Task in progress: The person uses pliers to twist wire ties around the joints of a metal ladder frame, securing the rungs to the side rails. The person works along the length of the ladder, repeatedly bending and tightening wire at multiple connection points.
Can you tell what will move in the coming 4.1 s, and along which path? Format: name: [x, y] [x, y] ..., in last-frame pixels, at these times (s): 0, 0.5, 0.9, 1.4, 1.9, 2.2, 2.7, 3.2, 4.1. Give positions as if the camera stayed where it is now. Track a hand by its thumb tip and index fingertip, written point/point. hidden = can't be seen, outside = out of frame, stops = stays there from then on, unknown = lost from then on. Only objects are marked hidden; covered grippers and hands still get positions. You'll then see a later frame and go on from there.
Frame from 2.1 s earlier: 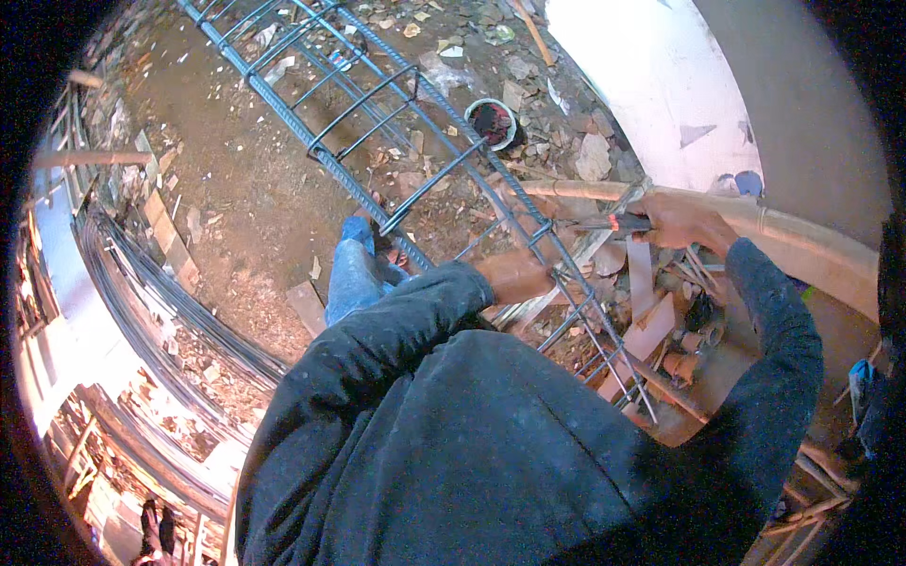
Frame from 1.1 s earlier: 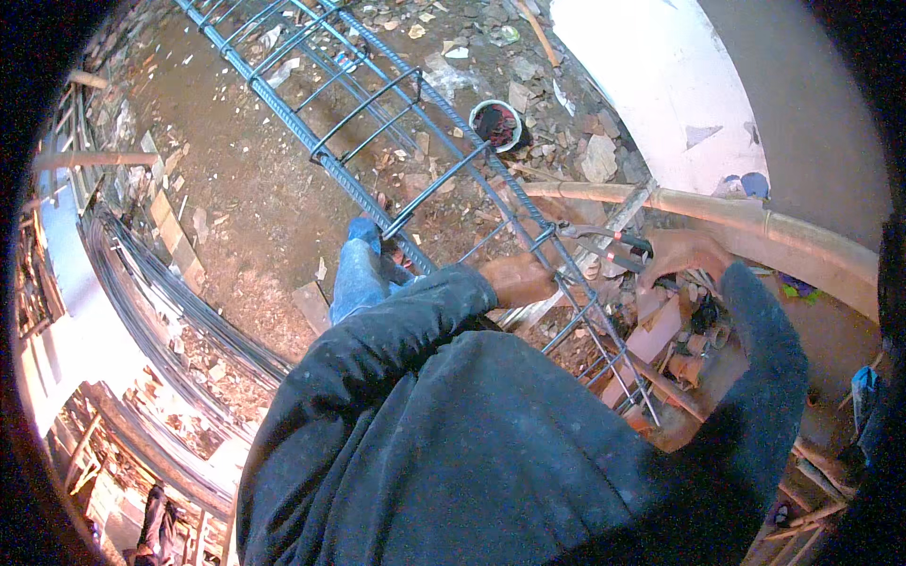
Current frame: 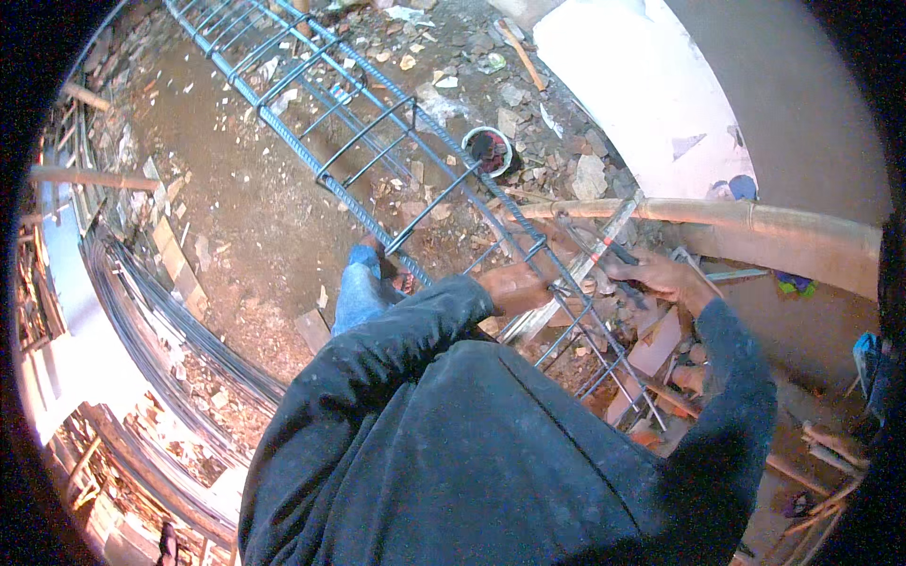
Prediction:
pliers with black and orange handles: [606, 255] [581, 279] [546, 319] [576, 377] [563, 433] [551, 434] [579, 406] [558, 340] [539, 344]
small bundle of dark tie wires: hidden [544, 251] [513, 263] [450, 259] [410, 266] [397, 286] [392, 294] [405, 299] [463, 310]
left hand: [536, 303]/[541, 296] [571, 264]/[568, 252] [520, 274]/[527, 267] [469, 246]/[472, 248] [418, 258]/[425, 263] [406, 275]/[412, 275] [407, 300]/[415, 293] [425, 295]/[425, 301] [465, 305]/[473, 306]
right hand: [609, 270]/[602, 267] [584, 307]/[588, 296] [537, 348]/[537, 318] [558, 386]/[572, 379] [553, 421]/[564, 417] [554, 431]/[548, 424] [567, 394]/[586, 389] [555, 342]/[562, 334] [462, 345]/[476, 329]

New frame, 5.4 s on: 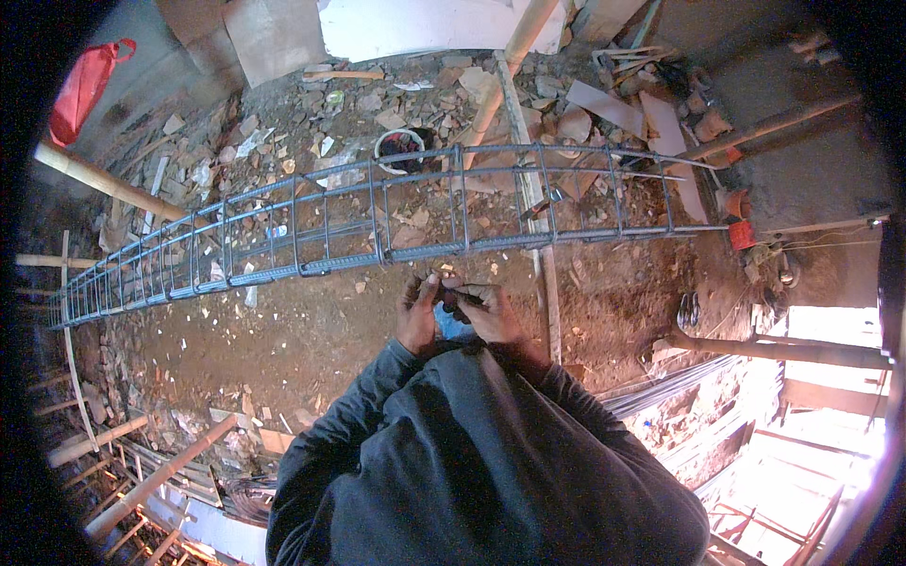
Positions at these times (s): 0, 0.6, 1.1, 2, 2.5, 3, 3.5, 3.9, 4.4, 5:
left hand: [433, 277]/[443, 277] [450, 284]/[449, 278] [452, 254]/[454, 261] [457, 257]/[464, 267] [455, 255]/[460, 257] [463, 275]/[459, 261] [468, 269]/[466, 268] [461, 268]/[463, 268] [455, 267]/[458, 260] [470, 277]/[472, 247]
right hand: [452, 300]/[448, 291] [524, 241]/[526, 231] [476, 239]/[480, 232] [475, 252]/[479, 253] [483, 275]/[491, 263] [469, 273]/[471, 262] [471, 256]/[477, 254] [476, 256]/[480, 254] [474, 274]/[474, 268] [468, 300]/[460, 297]

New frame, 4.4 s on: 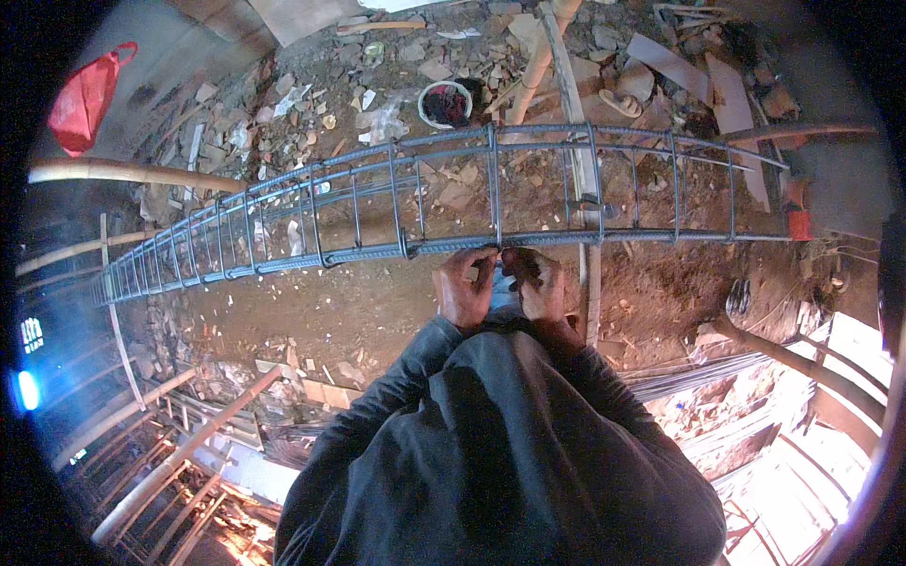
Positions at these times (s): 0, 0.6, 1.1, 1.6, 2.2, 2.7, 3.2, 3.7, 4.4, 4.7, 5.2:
pliers with black and orange handles: [592, 208] [592, 208] [595, 226] [596, 230] [529, 341] [494, 331] [509, 306] [519, 301] [516, 302] [517, 303] [523, 301]
left hand: [489, 260]/[493, 252] [502, 275]/[507, 243] [465, 306]/[468, 271] [442, 311]/[447, 282] [469, 301]/[473, 281] [500, 304]/[511, 312] [510, 303]/[517, 309] [511, 304]/[517, 310] [522, 299]/[533, 302] [527, 295]/[537, 298] [526, 298]/[521, 298]
right hand: [511, 263]/[512, 255] [504, 288]/[497, 282] [595, 236]/[610, 234] [637, 224]/[641, 218] [554, 286]/[552, 273] [503, 349]/[501, 329] [542, 324]/[544, 318] [544, 320]/[545, 313] [528, 328]/[551, 298] [536, 331]/[570, 296] [546, 309]/[554, 297]

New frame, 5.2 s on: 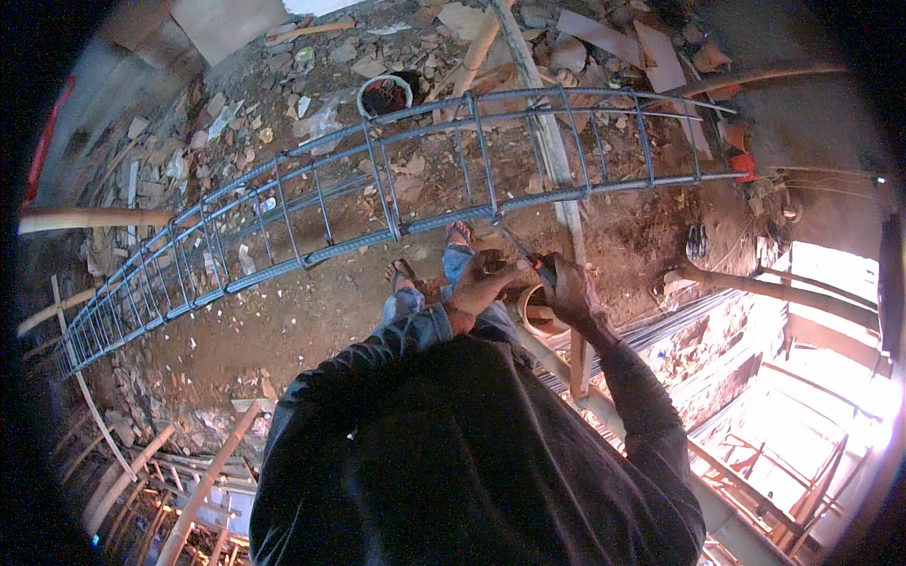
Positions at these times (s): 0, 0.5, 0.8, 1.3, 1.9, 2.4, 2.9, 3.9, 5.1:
pliers with black and orange handles: [532, 260] [521, 269] [527, 264] [532, 256] [532, 264] [528, 264] [530, 271] [521, 289] [570, 196]
left hand: [522, 264]/[513, 266] [522, 278]/[517, 261] [544, 268]/[553, 271] [551, 244]/[548, 261] [554, 260]/[561, 264] [540, 234]/[552, 261] [553, 260]/[551, 264] [466, 303]/[469, 286] outside
right hand: [541, 272]/[545, 260] [526, 289]/[523, 282] [534, 300]/[522, 304] [548, 293]/[553, 271] [542, 301]/[533, 297] [534, 312]/[527, 285] [535, 297]/[522, 298] [529, 318]/[518, 310] [564, 210]/[563, 195]

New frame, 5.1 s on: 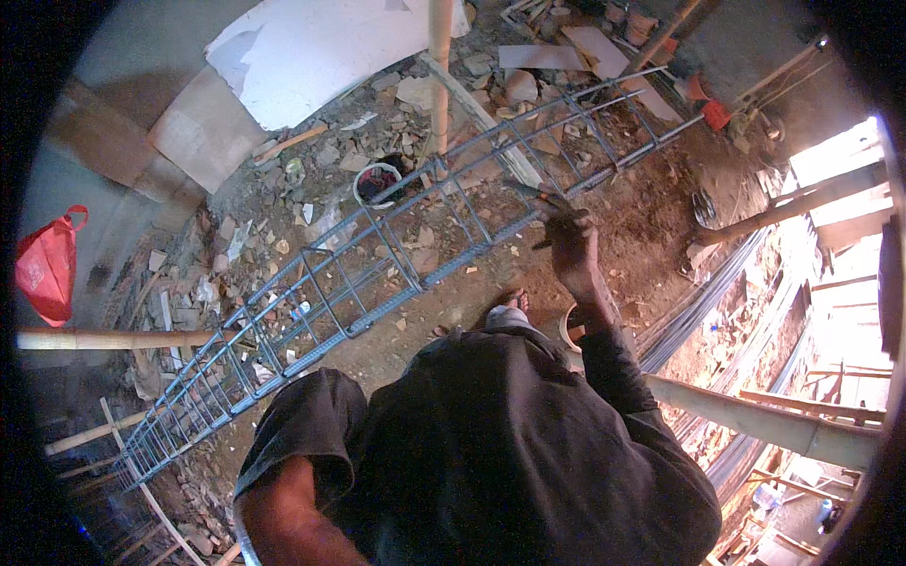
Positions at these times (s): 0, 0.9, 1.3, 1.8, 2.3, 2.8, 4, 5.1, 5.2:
left hand: outside [311, 407]/[326, 441] [515, 320]/[511, 301] [573, 296]/[572, 287] [616, 220]/[648, 274] [621, 122]/[623, 152] [613, 222]/[596, 258] [541, 277]/[539, 281] [542, 278]/[541, 283]
right hand: [547, 220]/[542, 209] [649, 275]/[658, 271] [630, 312]/[629, 313] [586, 290]/[594, 298] [633, 276]/[644, 271] [516, 332]/[526, 319] [619, 216]/[609, 214] [554, 267]/[546, 268] [553, 269]/[545, 269]

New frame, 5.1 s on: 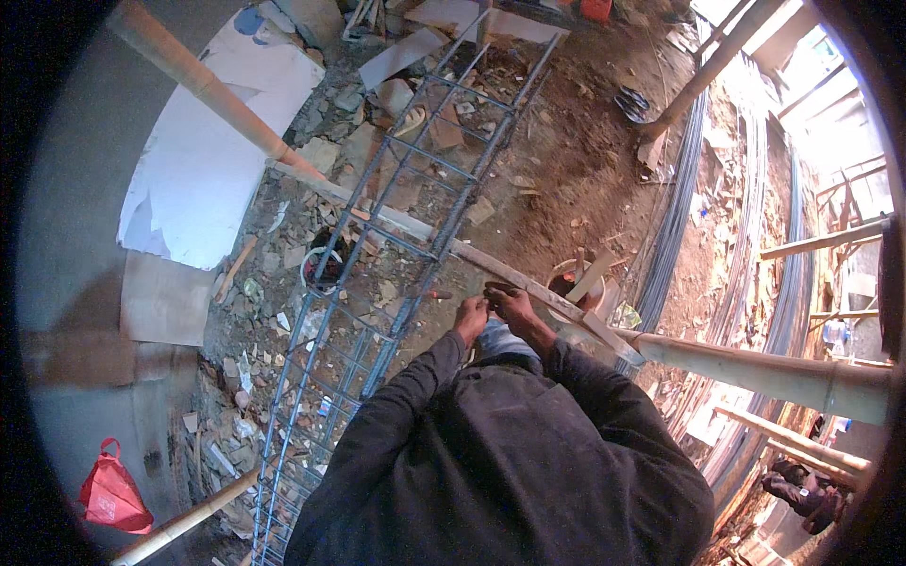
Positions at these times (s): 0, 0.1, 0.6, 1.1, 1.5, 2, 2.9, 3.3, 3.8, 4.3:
small bundle of dark tie wires: hidden hidden hidden [462, 374] [444, 408] [426, 426] [355, 377] [363, 366] [356, 380] [301, 446]
left hand: [486, 299]/[488, 301] [488, 300]/[491, 302] [486, 301]/[496, 309] [471, 375]/[474, 367] [450, 406]/[449, 386] [420, 422]/[439, 421] [334, 368]/[348, 364] [343, 356]/[353, 352] [334, 367]/[350, 364] [294, 437]/[294, 433]
right hand: [491, 286]/[486, 288] [492, 288]/[486, 289] [490, 290]/[483, 297] [524, 180]/[514, 160] [477, 128]/[466, 114] [393, 124]/[384, 108] [487, 175]/[482, 149] [428, 199]/[425, 170] [477, 195]/[474, 185] [477, 195]/[474, 188]

